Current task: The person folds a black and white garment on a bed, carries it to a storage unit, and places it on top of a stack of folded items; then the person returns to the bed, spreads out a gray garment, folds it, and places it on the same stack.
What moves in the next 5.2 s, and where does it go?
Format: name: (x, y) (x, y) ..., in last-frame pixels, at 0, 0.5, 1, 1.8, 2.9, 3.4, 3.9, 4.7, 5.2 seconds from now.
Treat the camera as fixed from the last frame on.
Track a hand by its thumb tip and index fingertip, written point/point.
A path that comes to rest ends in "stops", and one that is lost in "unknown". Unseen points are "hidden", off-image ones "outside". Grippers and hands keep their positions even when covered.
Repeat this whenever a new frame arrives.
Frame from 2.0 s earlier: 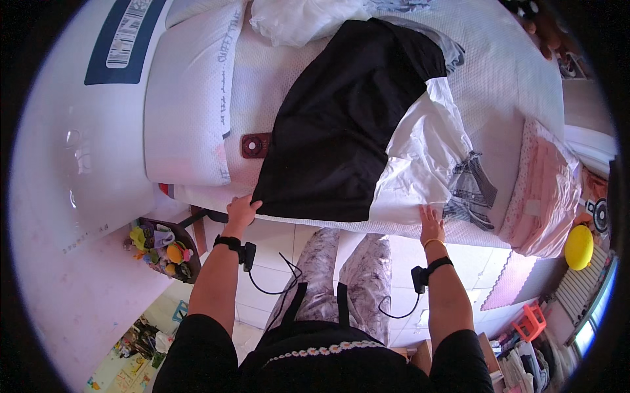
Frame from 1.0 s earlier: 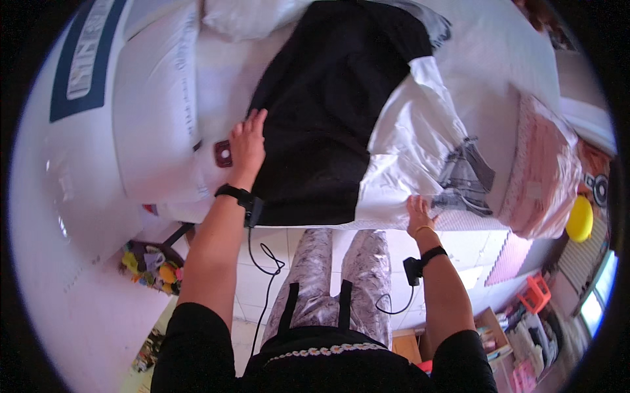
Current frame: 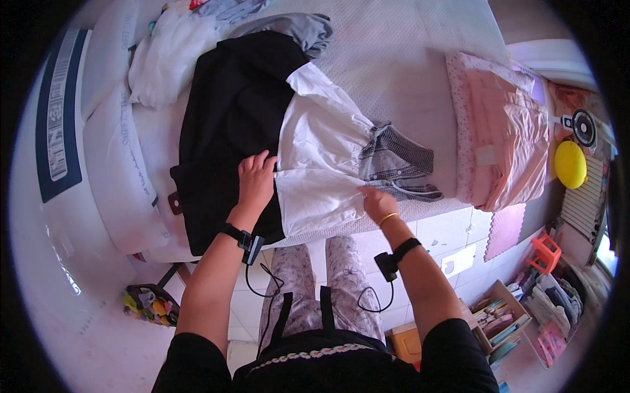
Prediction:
black and white dress with checked top: (285, 147) (295, 142) (301, 146) (287, 169) (263, 169) (273, 180) (268, 178) stops
left hand: (269, 172)/(274, 158) (330, 116)/(349, 102) (306, 102)/(306, 100) (287, 158)/(288, 154) (201, 177)/(207, 163) (230, 232)/(232, 223) (195, 158)/(190, 154) (195, 135)/(190, 141) (201, 136)/(196, 144)
right hand: (367, 197)/(360, 187) (415, 156)/(419, 135) (445, 146)/(444, 138) (379, 163)/(377, 160) (389, 165)/(388, 162) (383, 177)/(381, 175) (323, 179)/(351, 139) (314, 189)/(349, 149) unknown

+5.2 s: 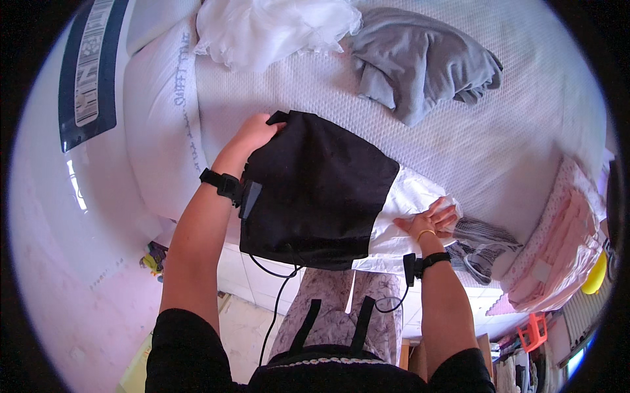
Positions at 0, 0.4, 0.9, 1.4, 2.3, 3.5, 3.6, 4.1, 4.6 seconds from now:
black and white dress with checked top: (356, 201) (355, 197) (355, 198) (352, 197) (365, 202) (360, 196) (361, 194) (361, 190) (367, 188)
left hand: (286, 124)/(275, 129) (290, 124)/(279, 133) (252, 110)/(256, 114) (250, 128)/(247, 123) (283, 229)/(287, 210) (247, 182)/(266, 158) (264, 189)/(275, 168) (343, 191)/(352, 168) (303, 165)/(300, 144)

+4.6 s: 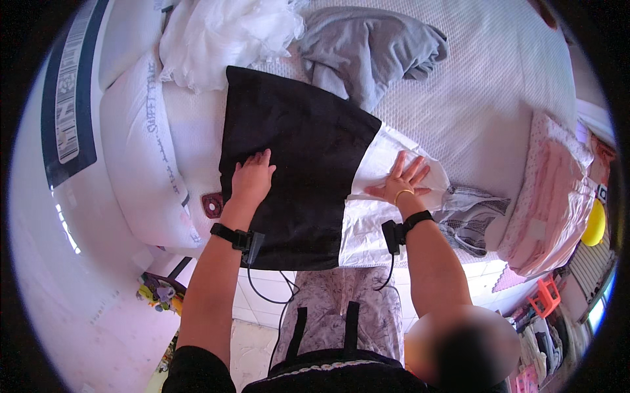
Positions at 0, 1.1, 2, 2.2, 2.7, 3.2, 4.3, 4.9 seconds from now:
black and white dress with checked top: (340, 182) (341, 196) (347, 211) (340, 210) (338, 216) (336, 218) (344, 221) (349, 220)
left hand: (273, 170)/(268, 151) (266, 143)/(274, 131) (279, 251)/(287, 236) (279, 253)/(286, 238) (279, 256)/(284, 239) (306, 238)/(298, 214) (331, 250)/(326, 209) (322, 241)/(313, 202)
right hand: (365, 192)/(403, 151) (368, 188)/(404, 149) (444, 210)/(449, 195) (442, 212)/(445, 202) (369, 226)/(377, 198) (360, 244)/(372, 197) (351, 247)/(369, 196) (371, 238)/(379, 203)

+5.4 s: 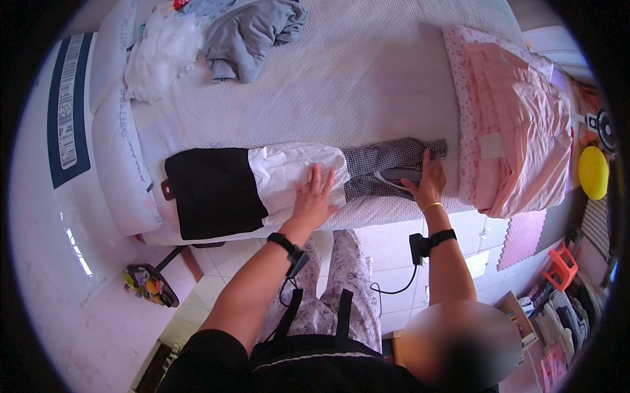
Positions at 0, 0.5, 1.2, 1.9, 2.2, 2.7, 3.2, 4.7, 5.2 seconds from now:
black and white dress with checked top: (285, 184) (287, 182) (254, 188) (206, 195) (209, 191) (214, 190) (214, 190) (231, 189) (244, 180)
left hand: (337, 208)/(332, 170) (359, 198)/(358, 163) (329, 200)/(315, 165) (205, 210)/(194, 190) (199, 202)/(196, 192) (193, 205)/(180, 192) (179, 209)/(175, 201) (213, 206)/(194, 188) (254, 204)/(236, 180)
right hand: (404, 180)/(427, 150) (411, 160)/(419, 158) (337, 169)/(344, 176) (202, 210)/(212, 209) (206, 206)/(201, 191) (255, 210)/(244, 171) (257, 219)/(246, 173) (285, 184)/(298, 152) (298, 175)/(308, 164)

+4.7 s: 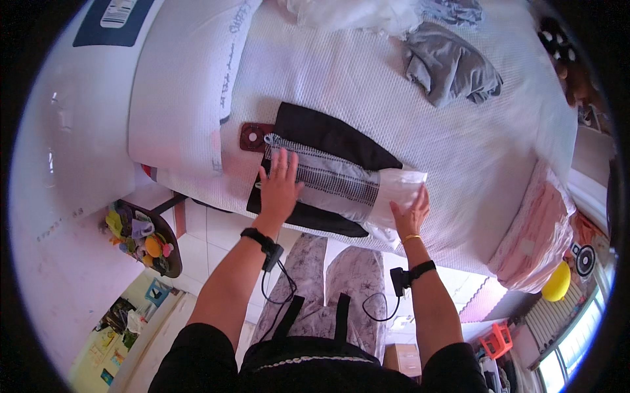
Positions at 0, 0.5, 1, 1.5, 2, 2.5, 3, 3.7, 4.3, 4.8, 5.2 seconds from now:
black and white dress with checked top: (337, 179) (363, 181) (405, 198) (410, 199) (408, 197) (409, 197) (392, 186) (385, 183) (382, 185) (377, 185) (410, 192)
left hand: (302, 185)/(294, 154) (359, 209)/(358, 177) (417, 230)/(423, 200) (425, 208)/(423, 168) (424, 197)/(425, 157) (409, 235)/(409, 211) (385, 206)/(375, 192) (365, 203)/(369, 167) (354, 211)/(360, 168) (359, 187)/(342, 172) (393, 202)/(387, 189)
right hand: (390, 203)/(420, 184) (416, 205)/(422, 198) (435, 241)/(449, 223) (432, 246)/(443, 226) (443, 233)/(446, 221) (448, 247)/(456, 230) (368, 222)/(391, 188) (371, 212)/(380, 163) (380, 236)/(407, 200) (402, 211)/(418, 185) (424, 228)/(451, 201)

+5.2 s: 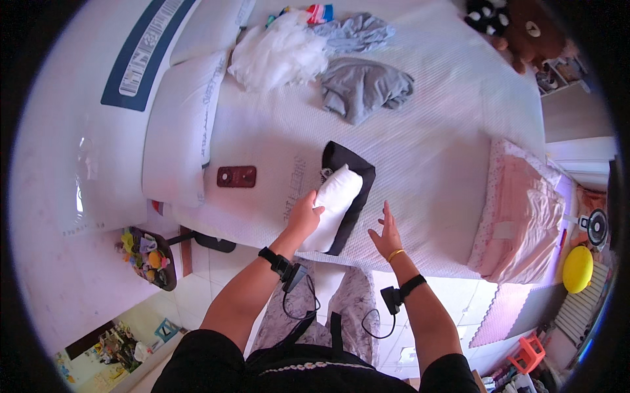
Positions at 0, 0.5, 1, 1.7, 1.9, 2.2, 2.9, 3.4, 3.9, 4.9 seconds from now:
black and white dress with checked top: (338, 198) (402, 240) (422, 303) outside outside outside outside outside outside outside
left hand: (323, 208)/(316, 200) (399, 252)/(404, 249) (416, 298)/(419, 295) outside outside outside outside outside outside outside
right hand: (369, 233)/(388, 201) (404, 260)/(414, 235) (426, 313)/(427, 309) outside outside outside outside outside outside outside

